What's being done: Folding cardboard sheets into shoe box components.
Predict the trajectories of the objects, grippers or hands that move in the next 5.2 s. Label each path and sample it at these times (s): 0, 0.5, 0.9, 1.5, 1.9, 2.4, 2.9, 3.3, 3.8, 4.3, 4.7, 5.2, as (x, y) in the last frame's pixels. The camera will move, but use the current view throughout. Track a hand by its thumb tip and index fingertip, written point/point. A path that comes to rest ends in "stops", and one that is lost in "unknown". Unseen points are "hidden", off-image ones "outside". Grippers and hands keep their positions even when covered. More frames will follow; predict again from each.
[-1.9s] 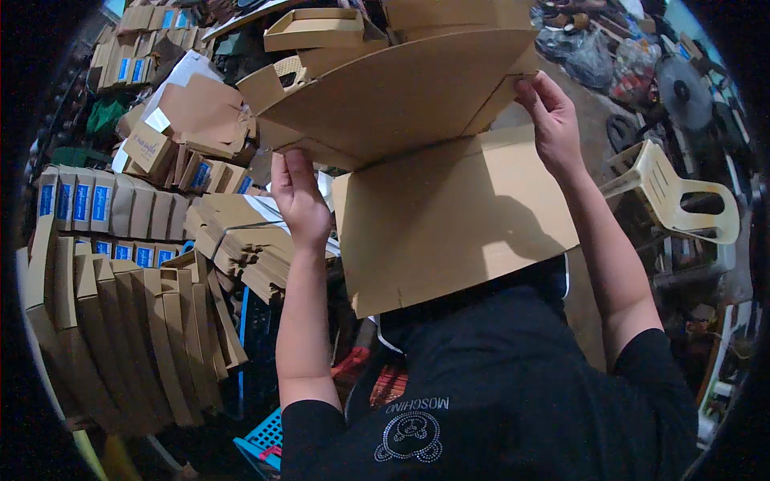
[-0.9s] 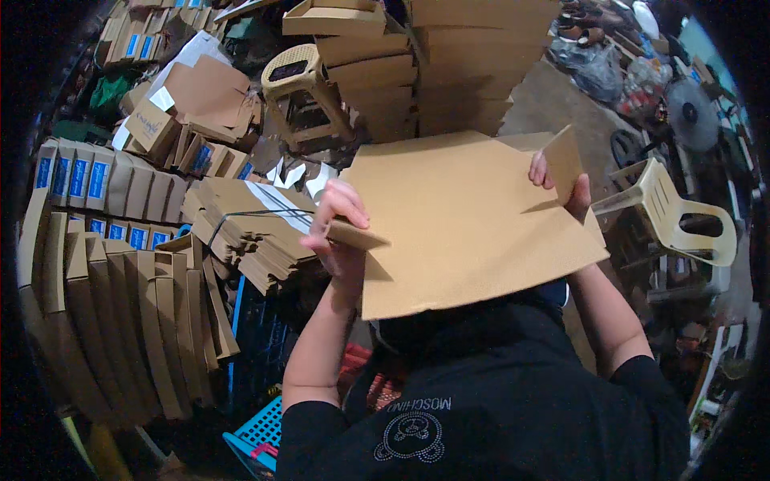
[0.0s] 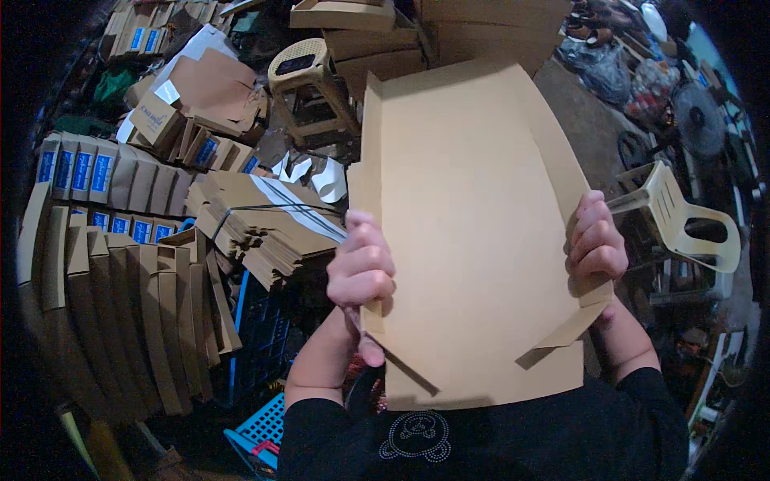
brown die-cut cardboard box blank: (472, 216) (464, 212) (464, 179) (459, 172) (465, 177) (471, 178) (471, 172) (468, 170) (469, 165) (466, 161) (468, 156) (468, 155)
left hand: (370, 380)/(376, 287) (400, 305)/(384, 248) (435, 231)/(426, 228) (436, 231)/(432, 224) (410, 240)/(435, 211) (408, 231)/(433, 185) (414, 217)/(419, 180) (409, 202)/(403, 181) (435, 276)/(435, 204) (434, 258)/(434, 207) (434, 239)/(437, 213) (434, 230)/(433, 220)
right hand: (606, 331)/(584, 266) (548, 264)/(555, 237) (525, 217)/(521, 204) (524, 231)/(504, 212) (544, 213)/(525, 188) (543, 200)/(535, 184) (542, 198)/(537, 176) (538, 200)/(536, 179) (529, 219)/(518, 192) (516, 266)/(508, 199) (511, 245)/(506, 208) (515, 234)/(510, 207)

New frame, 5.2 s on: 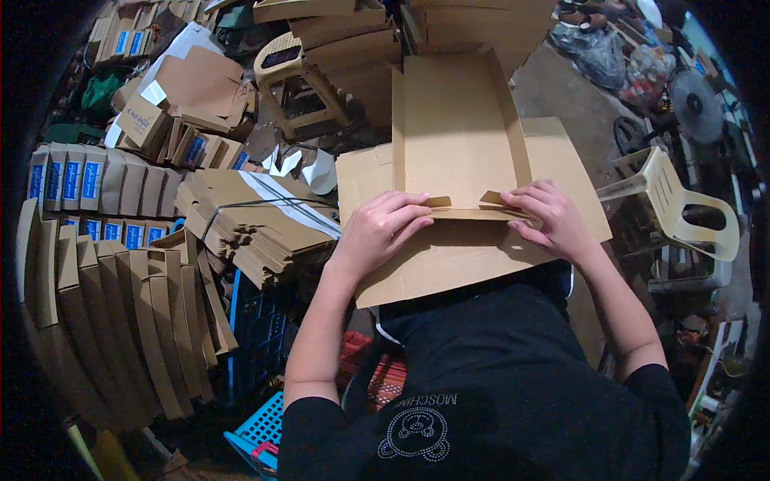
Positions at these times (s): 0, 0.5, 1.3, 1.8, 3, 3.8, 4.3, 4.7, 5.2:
brown die-cut cardboard box blank: (460, 142) (467, 160) (470, 160) stops
left hand: (426, 221)/(425, 210) (448, 262)/(449, 247) (457, 234)/(455, 225) (462, 230)/(458, 220) (465, 258)/(466, 234) (471, 263)/(485, 227) (478, 263)/(489, 226) (477, 262)/(485, 224) (477, 261)/(475, 229)
right hand: (511, 223)/(505, 195) (539, 247)/(532, 219) (526, 225)/(531, 219) (523, 227)/(525, 217) (508, 238)/(509, 223) (554, 229)/(548, 224) (554, 231)/(553, 219) (546, 250)/(544, 208) (538, 255)/(535, 225)

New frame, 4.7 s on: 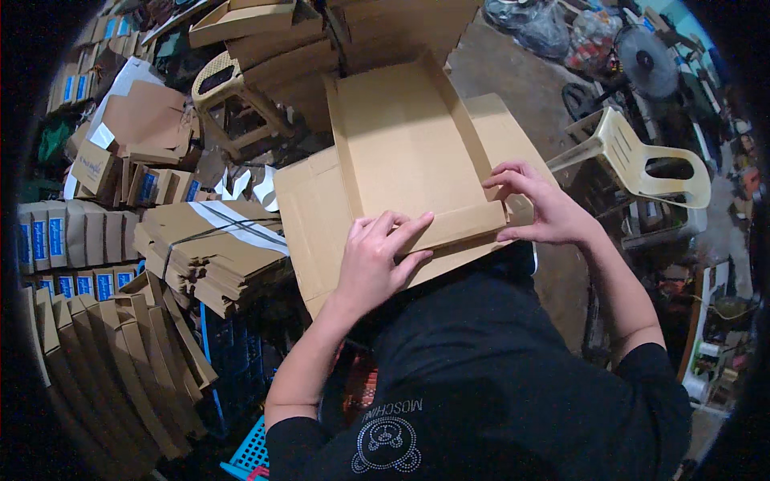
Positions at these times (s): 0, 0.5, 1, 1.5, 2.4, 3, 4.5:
left hand: (428, 256)/(429, 216) (428, 255)/(420, 222) (446, 246)/(427, 225) (449, 249)/(425, 230) (448, 247)/(435, 224) (418, 253)/(406, 239) (359, 265)/(368, 239)
right hand: (499, 232)/(490, 188) (492, 238)/(483, 208) (483, 237)/(474, 212) (456, 258)/(471, 219) (461, 244)/(461, 226) (480, 237)/(475, 226) (507, 215)/(498, 186)

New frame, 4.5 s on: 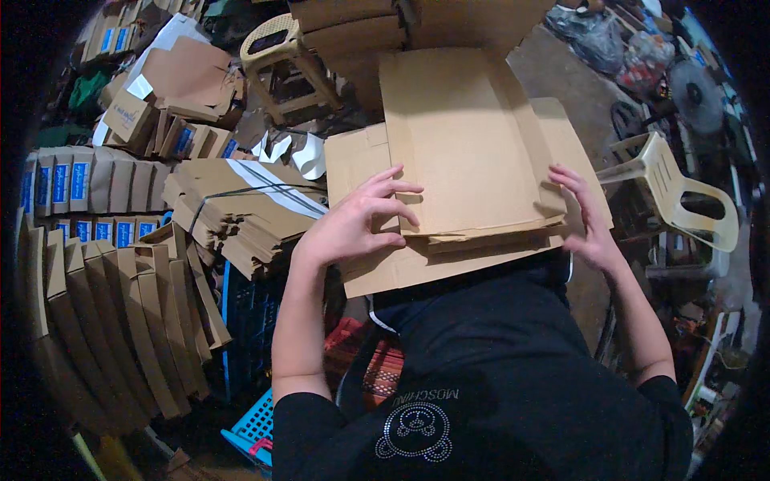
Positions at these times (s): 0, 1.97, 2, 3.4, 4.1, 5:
brown die-cut cardboard box blank: (463, 147) (471, 89) (470, 100) (388, 95) (431, 144) (442, 163)
left hand: (400, 246)/(415, 221) (371, 137)/(340, 157) (374, 145)/(341, 166) (218, 134)/(214, 123) (309, 121)/(300, 90) (331, 112)/(297, 80)
right hand: (553, 219)/(549, 189) (610, 94)/(621, 61) (611, 98)/(622, 67) (572, 109)/(565, 84) (541, 123)/(527, 103) (544, 130)/(540, 114)

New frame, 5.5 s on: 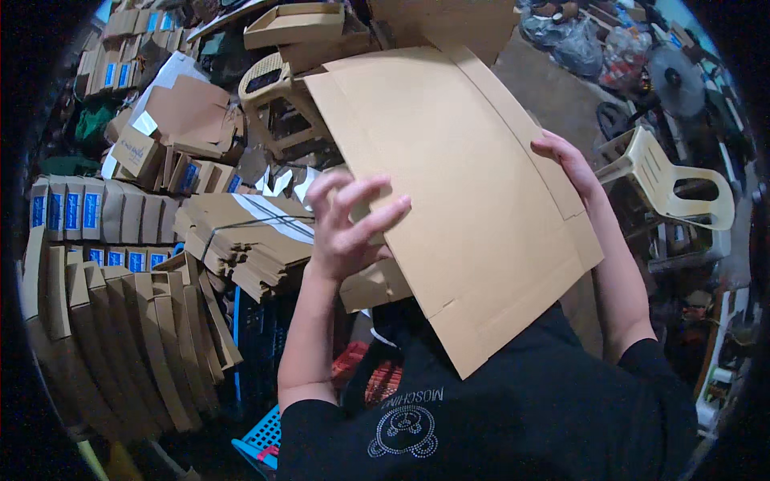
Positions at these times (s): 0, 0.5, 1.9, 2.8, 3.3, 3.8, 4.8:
brown die-cut cardboard box blank: (457, 192) (474, 216) (439, 195) (434, 176) (425, 173) (437, 179) (434, 158)
left hand: (408, 240)/(406, 201) (429, 248)/(423, 250) (317, 209)/(322, 197) (409, 239)/(420, 227) (368, 198)/(364, 185) (389, 218)/(393, 198) (418, 234)/(416, 233)
right hand: (535, 140)/(515, 127) (540, 139)/(497, 122) (556, 155)/(536, 148) (516, 226)/(496, 210) (520, 246)/(500, 202) (518, 219)/(507, 180) (502, 220)/(503, 210)

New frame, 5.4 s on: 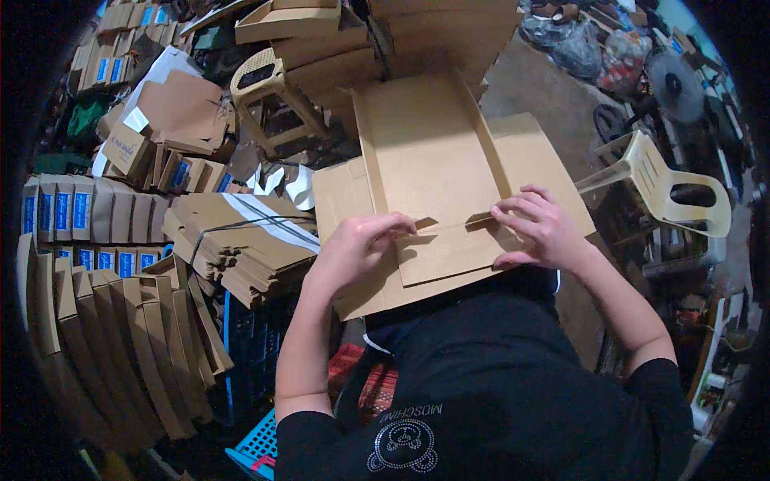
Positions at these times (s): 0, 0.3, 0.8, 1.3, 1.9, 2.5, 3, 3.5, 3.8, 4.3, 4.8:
brown die-cut cardboard box blank: (431, 166) (429, 164) (429, 158) (428, 157) (427, 152) (416, 159) (421, 156) (416, 155) (419, 154) (417, 154) (423, 162)
left hand: (389, 240)/(412, 225) (389, 227)/(406, 212) (411, 228)/(422, 214) (438, 278)/(428, 214) (430, 233)/(429, 215) (435, 223)/(428, 205) (427, 236)/(426, 232) (419, 235)/(418, 230) (418, 237)/(418, 232) (425, 239)/(416, 235) (422, 250)/(425, 237)
right hand: (500, 269)/(494, 210) (502, 261)/(498, 206) (500, 243)/(494, 205) (491, 263)/(491, 205) (488, 214)/(494, 204) (478, 206)/(472, 192) (484, 226)/(479, 215) (483, 216)/(488, 210) (478, 218)/(487, 212) (475, 224)/(475, 209) (445, 262)/(436, 228)

